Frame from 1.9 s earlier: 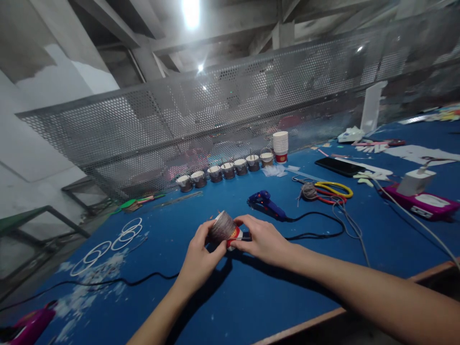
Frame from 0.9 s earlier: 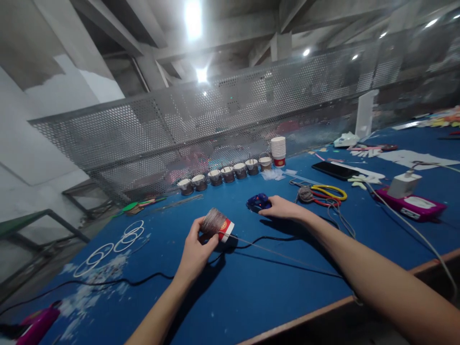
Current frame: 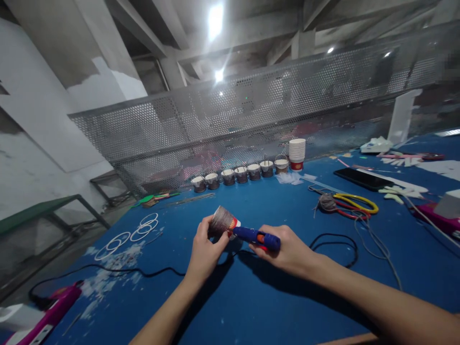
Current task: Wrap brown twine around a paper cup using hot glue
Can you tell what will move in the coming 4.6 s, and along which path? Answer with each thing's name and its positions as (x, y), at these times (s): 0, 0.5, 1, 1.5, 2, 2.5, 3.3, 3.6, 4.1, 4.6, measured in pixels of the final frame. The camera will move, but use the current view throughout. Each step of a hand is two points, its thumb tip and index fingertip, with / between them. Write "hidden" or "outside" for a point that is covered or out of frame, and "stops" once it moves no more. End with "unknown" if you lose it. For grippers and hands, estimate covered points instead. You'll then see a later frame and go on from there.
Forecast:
blue hot glue gun: (257, 238) (257, 237) (257, 237) (261, 228) (262, 225) (261, 228) (262, 225) (267, 207) (274, 206) (280, 210)
brown twine strand: hidden hidden hidden hidden hidden hidden hidden (258, 244) (261, 249) (245, 243)
left hand: (226, 231)/(220, 219) (227, 231)/(221, 219) (227, 231)/(221, 220) (225, 232)/(221, 220) (225, 231)/(221, 220) (224, 231)/(221, 220) (224, 231)/(221, 220) (223, 232)/(220, 220) (226, 232)/(221, 218) (233, 236)/(229, 222)
right hand: (253, 247)/(261, 250) (254, 245)/(261, 249) (253, 246)/(261, 250) (254, 237)/(265, 244) (255, 234)/(267, 243) (255, 237)/(266, 243) (255, 234)/(264, 241) (261, 212)/(275, 226) (270, 200)/(278, 204) (245, 247)/(247, 246)

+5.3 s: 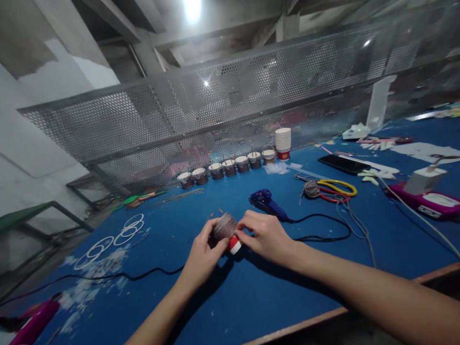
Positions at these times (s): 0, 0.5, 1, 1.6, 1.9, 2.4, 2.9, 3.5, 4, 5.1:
twine-wrapped paper cup: (227, 231) (227, 231) (226, 230) (226, 232) (227, 234) (226, 236) (230, 228) (225, 227) (218, 223) (220, 221)
brown twine strand: (236, 232) (237, 231) (237, 228) (236, 229) (236, 231) (236, 233) (236, 229) (237, 226) (229, 234) (261, 240)
left hand: (226, 238)/(227, 224) (226, 240)/(227, 225) (226, 238)/(225, 224) (220, 232)/(223, 230) (210, 228)/(213, 240) (208, 225)/(208, 242) (217, 227)/(223, 217) (225, 235)/(220, 221) (220, 233)/(217, 220) (219, 232)/(214, 216)
right hand: (238, 229)/(238, 234) (239, 231)/(240, 234) (240, 228)/(239, 233) (237, 231)/(238, 234) (235, 236)/(239, 234) (232, 238)/(239, 232) (234, 233)/(235, 225) (236, 227)/(236, 229) (230, 236)/(228, 242) (281, 188)/(277, 192)

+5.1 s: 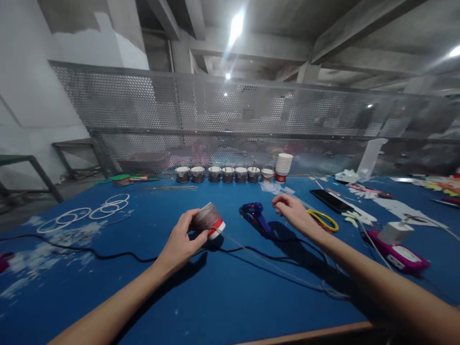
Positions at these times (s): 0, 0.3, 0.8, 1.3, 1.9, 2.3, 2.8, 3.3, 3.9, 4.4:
twine-wrapped paper cup: (210, 220) (215, 223) (225, 213) (223, 218) stops
blue hot glue gun: (254, 214) (254, 212) (266, 223) (259, 232) (256, 236) (261, 232) (264, 229) (265, 226) (267, 221) hidden
brown twine strand: (244, 249) (246, 259) (246, 247) (242, 241) (241, 243) (242, 242) (242, 247) (242, 248) (241, 247) (246, 256)
left hand: (207, 230)/(205, 214) (214, 232)/(210, 217) (225, 221)/(220, 208) (225, 226)/(221, 214) (225, 228)/(221, 215) stops
right hand: (274, 206)/(270, 208) (253, 223)/(253, 220) (261, 231)/(264, 236) (253, 239)/(263, 246) (254, 243)/(262, 249) (255, 239)/(264, 245) (256, 237)/(266, 244) (258, 235)/(265, 243) (258, 229)/(268, 241) unknown

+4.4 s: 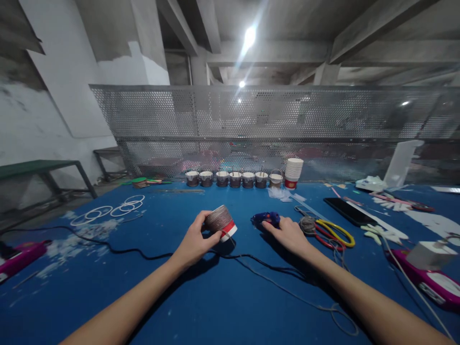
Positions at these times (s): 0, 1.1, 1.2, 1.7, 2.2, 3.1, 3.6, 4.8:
twine-wrapped paper cup: (221, 222) (236, 241) (237, 243) (238, 244) (238, 243) (239, 243) (238, 244) (240, 240)
brown twine strand: (243, 264) (247, 249) (247, 249) (250, 249) (252, 247) (254, 244) (253, 244) (249, 249)
left hand: (220, 231)/(218, 219) (238, 249)/(237, 239) (239, 251)/(238, 241) (239, 252)/(238, 244) (237, 252)/(237, 243) (234, 253)/(233, 244) (231, 245)/(229, 247) (238, 253)/(242, 235)

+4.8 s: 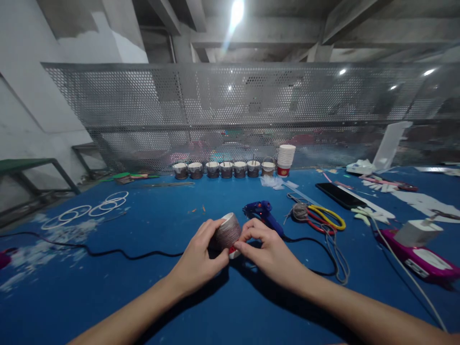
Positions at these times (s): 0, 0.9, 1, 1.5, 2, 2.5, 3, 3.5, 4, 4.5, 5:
twine-wrapped paper cup: (228, 234) (227, 237) (227, 237) (227, 239) (220, 227) (215, 222) (210, 219) stops
blue hot glue gun: (260, 211) (260, 211) (260, 211) (260, 211) (260, 211) (259, 211) (250, 229) (250, 230) (250, 231) (253, 228) (256, 223)
brown twine strand: (238, 242) (239, 240) (239, 241) (238, 241) (238, 260) (244, 260) (236, 243) (235, 241) (235, 242) (236, 243) (238, 246)
left hand: (227, 247)/(231, 228) (228, 247)/(227, 233) (228, 247)/(228, 234) (227, 248)/(227, 236) (219, 236)/(216, 226) (214, 228)/(210, 220) stops
right hand: (237, 243)/(240, 255) (240, 241)/(244, 248) (240, 241)/(244, 248) (239, 239)/(243, 247) (253, 245)/(248, 245) (262, 224)/(260, 221) (244, 238)/(253, 243) (244, 238)/(252, 245) (244, 238)/(254, 245) (245, 236)/(257, 243) (248, 232)/(260, 239)

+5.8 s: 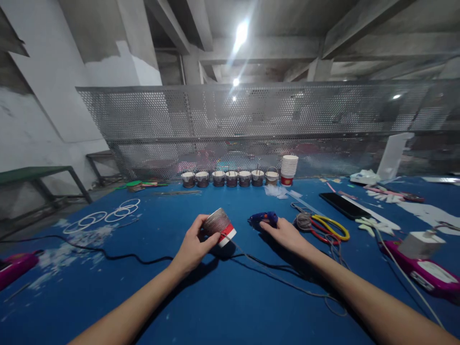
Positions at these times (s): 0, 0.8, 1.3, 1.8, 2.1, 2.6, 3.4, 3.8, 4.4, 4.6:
twine-wrapped paper cup: (219, 227) (216, 224) (219, 229) (221, 234) (221, 234) (221, 235) (219, 238) (220, 235) (224, 232) (226, 231)
brown twine strand: (246, 255) (229, 237) (230, 237) (230, 238) (232, 236) (231, 235) (232, 237) (231, 236) (236, 232) (236, 232)
left hand: (219, 232)/(217, 225) (216, 232)/(212, 224) (220, 234)/(218, 228) (222, 239)/(221, 233) (218, 241)/(220, 234) (219, 239)/(219, 234) (219, 235)/(215, 238) (219, 236)/(210, 243) (220, 241)/(225, 240) (220, 241)/(224, 238)

